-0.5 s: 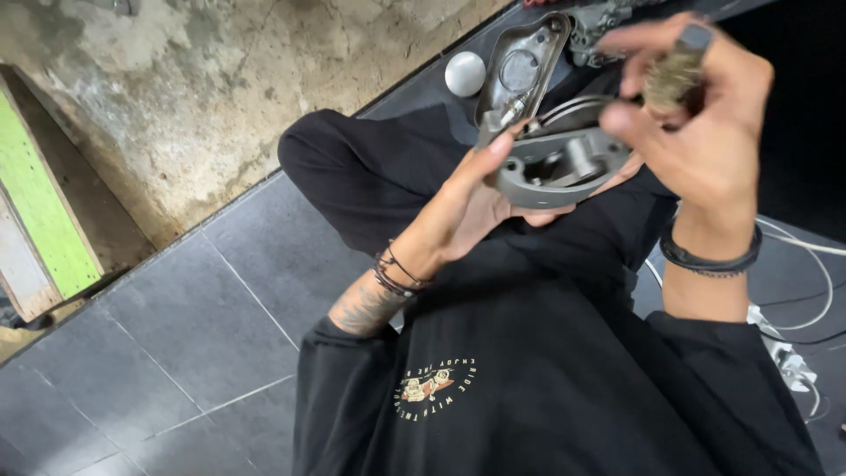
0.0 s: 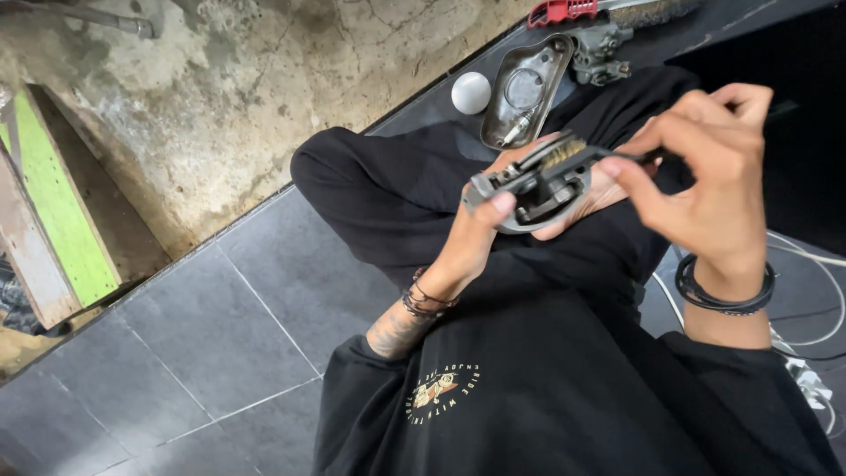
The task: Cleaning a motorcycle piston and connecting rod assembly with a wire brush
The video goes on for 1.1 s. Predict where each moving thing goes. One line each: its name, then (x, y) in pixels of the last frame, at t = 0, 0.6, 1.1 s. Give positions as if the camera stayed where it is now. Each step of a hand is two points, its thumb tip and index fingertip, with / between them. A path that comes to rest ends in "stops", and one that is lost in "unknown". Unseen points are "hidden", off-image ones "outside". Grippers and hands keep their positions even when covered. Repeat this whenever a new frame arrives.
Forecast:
left hand: (515, 197)/(552, 142) (521, 207)/(561, 162) (514, 211)/(555, 166)

